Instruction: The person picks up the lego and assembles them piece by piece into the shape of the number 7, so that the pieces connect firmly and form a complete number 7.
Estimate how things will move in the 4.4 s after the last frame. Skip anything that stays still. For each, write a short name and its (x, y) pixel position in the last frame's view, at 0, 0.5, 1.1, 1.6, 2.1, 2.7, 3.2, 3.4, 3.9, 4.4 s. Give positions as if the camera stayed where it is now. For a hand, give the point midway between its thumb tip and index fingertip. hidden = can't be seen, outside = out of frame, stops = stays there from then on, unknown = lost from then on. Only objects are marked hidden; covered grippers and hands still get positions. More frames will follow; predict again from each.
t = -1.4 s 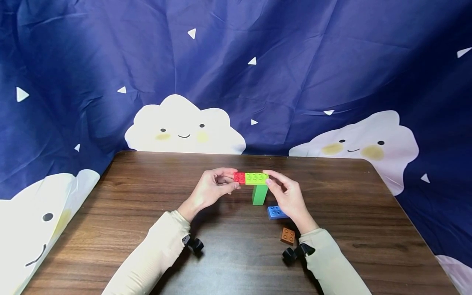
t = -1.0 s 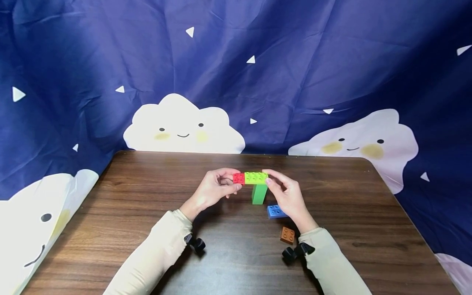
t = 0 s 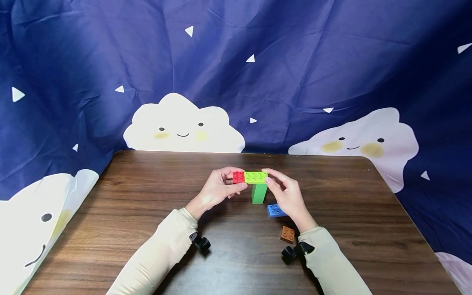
right hand: (270, 175) (270, 175) (270, 175) (270, 175) (270, 175) (271, 174) (285, 195) (286, 203) (284, 208) (285, 208)

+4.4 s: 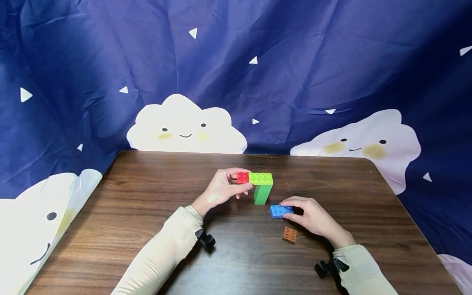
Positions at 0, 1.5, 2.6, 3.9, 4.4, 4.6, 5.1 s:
blue lego brick: (281, 211) (284, 191) (270, 178) (249, 174) stops
right hand: (287, 209) (291, 190) (277, 177) (256, 173) stops

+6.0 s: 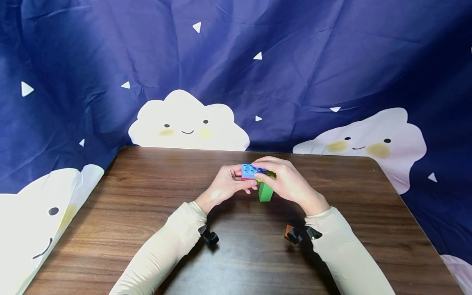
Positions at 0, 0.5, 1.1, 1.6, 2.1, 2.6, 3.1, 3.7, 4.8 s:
right hand: (259, 171) (259, 171) (260, 171) (261, 171) (261, 172) (260, 172) (261, 174) (262, 172) (269, 171)

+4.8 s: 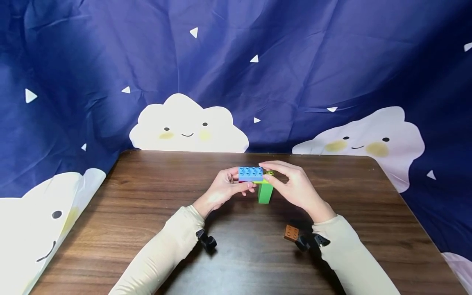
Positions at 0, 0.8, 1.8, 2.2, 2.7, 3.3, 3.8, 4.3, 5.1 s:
orange lego brick: (291, 233) (291, 233) (291, 232) (292, 223) (292, 206) (287, 196) (283, 184) (279, 176) (271, 173)
right hand: (268, 172) (296, 210) (295, 232) (296, 221) (298, 204) (295, 195) (291, 184) (286, 176) (279, 172)

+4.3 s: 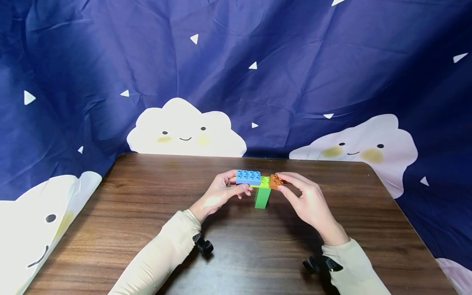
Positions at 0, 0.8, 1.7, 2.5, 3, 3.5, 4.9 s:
orange lego brick: (277, 181) (269, 178) stops
left hand: (254, 182) (254, 182) (255, 182) (252, 184) (244, 179) stops
right hand: (284, 181) (276, 177) (271, 178) (272, 179) (275, 178) (277, 182) (279, 184)

